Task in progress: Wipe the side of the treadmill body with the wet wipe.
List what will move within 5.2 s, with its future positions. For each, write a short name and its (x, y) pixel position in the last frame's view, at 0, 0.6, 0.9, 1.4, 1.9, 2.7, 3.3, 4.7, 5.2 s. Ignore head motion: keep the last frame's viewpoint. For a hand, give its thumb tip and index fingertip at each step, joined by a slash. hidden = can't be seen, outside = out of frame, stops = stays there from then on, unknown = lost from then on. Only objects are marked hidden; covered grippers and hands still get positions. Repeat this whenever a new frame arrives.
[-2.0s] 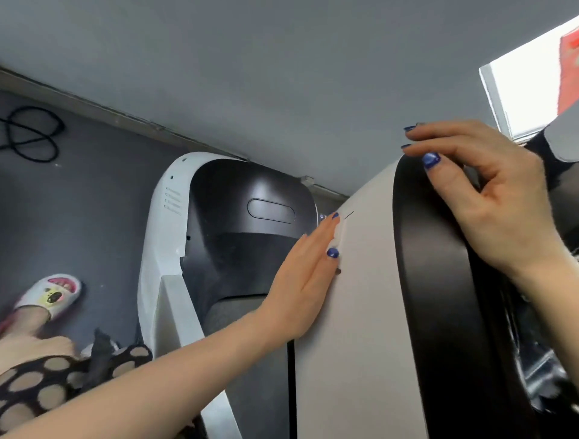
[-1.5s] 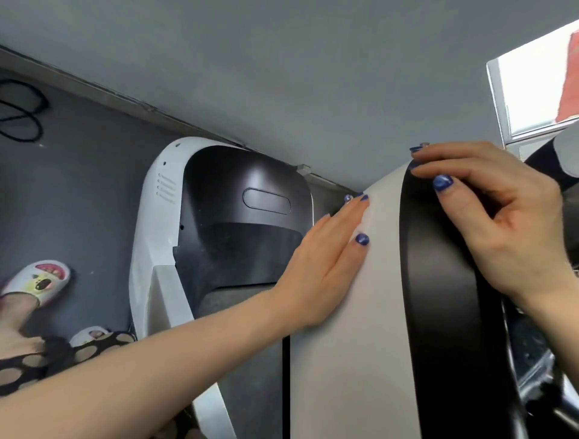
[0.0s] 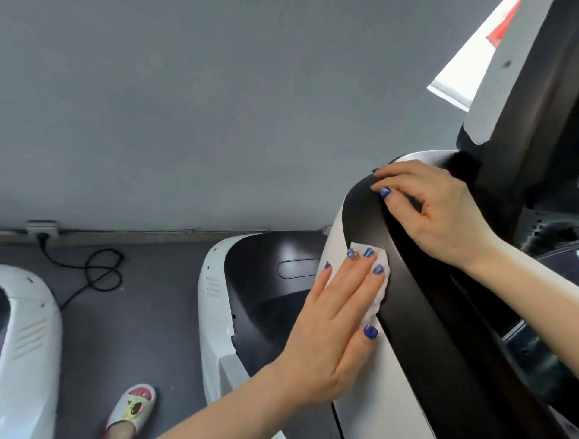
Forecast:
white wet wipe: (373, 276) (386, 252) (370, 252) (351, 240) (333, 245) (321, 267) (344, 216) (365, 189) (377, 176)
left hand: (366, 310)/(373, 263) (378, 283)/(387, 237) (363, 280)/(372, 237) (348, 264)/(350, 222) (333, 268)/(328, 232) (318, 283)/(315, 253) (349, 218)/(344, 204) (343, 195)/(373, 182) (358, 184)/(381, 173)
right hand: (388, 187)/(376, 186) (389, 185)/(373, 177) (385, 183)/(373, 173) (362, 170)/(351, 164) (361, 176)/(344, 174) (357, 179)/(346, 182) (385, 162)/(376, 159) (405, 160)/(396, 157) (409, 165)/(408, 160)

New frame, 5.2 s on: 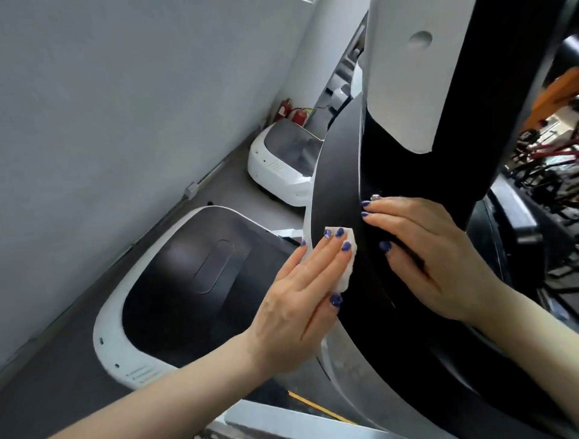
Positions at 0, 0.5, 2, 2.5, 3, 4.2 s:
white wet wipe: (342, 253) (338, 248) (309, 336) (310, 308) (312, 266) (373, 194)
left hand: (332, 281)/(339, 242) (331, 272)/(330, 235) (328, 359)/(298, 321) (329, 339)/(303, 295) (322, 297)/(306, 254) (356, 208)/(376, 183)
right hand: (386, 238)/(366, 215) (391, 232)/(371, 216) (349, 244)/(328, 245) (349, 249)/(331, 248) (350, 240)/(330, 230) (426, 222)/(407, 207)

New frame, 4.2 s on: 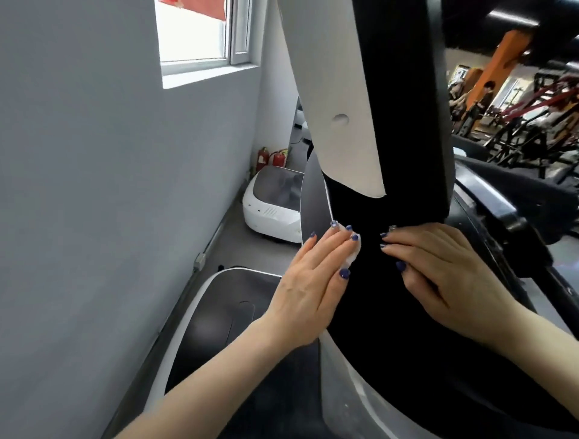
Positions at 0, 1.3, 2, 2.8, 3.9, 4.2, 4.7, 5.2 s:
white wet wipe: (351, 246) (353, 231) (419, 178) (400, 172) (398, 88) (412, 87) (387, 44) outside
left hand: (340, 265)/(351, 234) (332, 231)/(334, 217) (335, 178)/(355, 174) (328, 161)/(354, 112) (320, 142)/(346, 82) (318, 141)/(345, 85) (332, 144)/(346, 80) (330, 135)/(346, 69)
right hand: (402, 260)/(384, 248) (357, 232)/(355, 214) (431, 180)/(424, 180) (395, 208)/(388, 163) (386, 140)/(391, 72) (413, 137)/(412, 70) (406, 93)/(389, 24) (382, 50)/outside

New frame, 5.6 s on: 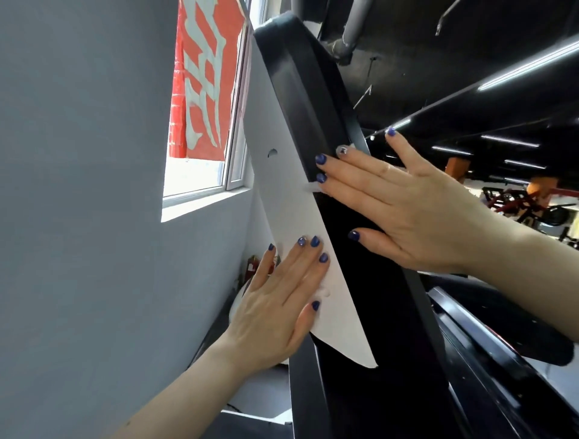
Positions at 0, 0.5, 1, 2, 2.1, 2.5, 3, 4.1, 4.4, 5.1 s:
white wet wipe: (329, 177) (324, 163) (303, 126) (278, 63) (282, 64) (259, 38) (259, 80) (259, 140) (244, 141) (257, 180)
left hand: (310, 293)/(320, 245) (305, 268)/(313, 220) (303, 251)/(313, 205) (299, 236)/(305, 188) (299, 236)/(305, 189) (290, 235)/(292, 184) (289, 254)/(285, 202) (294, 280)/(292, 235) (293, 279)/(291, 236) (300, 298)/(293, 255)
right hand: (349, 219)/(324, 165) (342, 210)/(322, 154) (325, 177)/(307, 132) (310, 116)/(285, 53) (313, 110)/(289, 50) (289, 89)/(265, 31) (287, 120)/(256, 66) (277, 186)/(272, 133) (254, 191)/(238, 140) (266, 218)/(256, 173)

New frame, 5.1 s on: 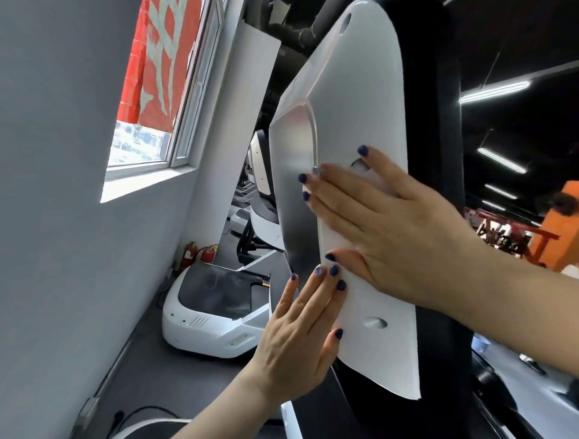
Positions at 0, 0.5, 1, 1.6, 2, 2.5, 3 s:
white wet wipe: (321, 188) (373, 230) (316, 224) (394, 266) (319, 258) (382, 297) (368, 311)
left hand: (333, 322)/(338, 276) (338, 328)/(340, 283) (338, 347)/(340, 301) (339, 362)/(344, 316) (333, 373)/(342, 326) (334, 385)/(345, 341) (343, 414)/(352, 362)
right hand: (332, 237)/(317, 178) (400, 276)/(373, 214) (326, 282)/(303, 220) (409, 315)/(381, 256) (331, 308)/(309, 251) (397, 330)/(371, 275) (391, 344)/(363, 300)

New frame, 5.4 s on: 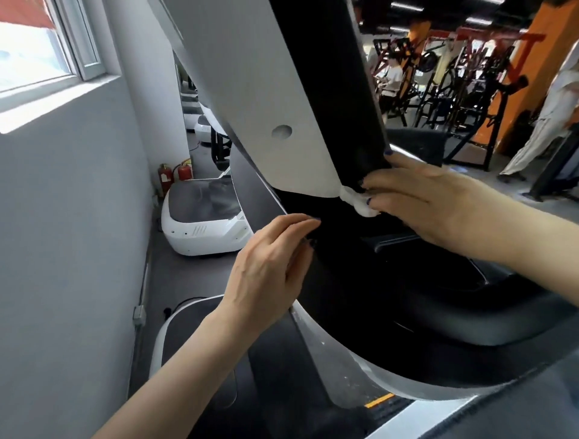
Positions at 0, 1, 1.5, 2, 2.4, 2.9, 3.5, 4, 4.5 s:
white wet wipe: (359, 202) (564, 167) outside outside outside outside outside outside outside
left hand: (300, 237)/(307, 219) (528, 186)/(540, 171) outside outside outside outside outside outside outside
right hand: (393, 195)/(366, 198) (577, 167)/(570, 159) outside outside outside outside outside outside outside

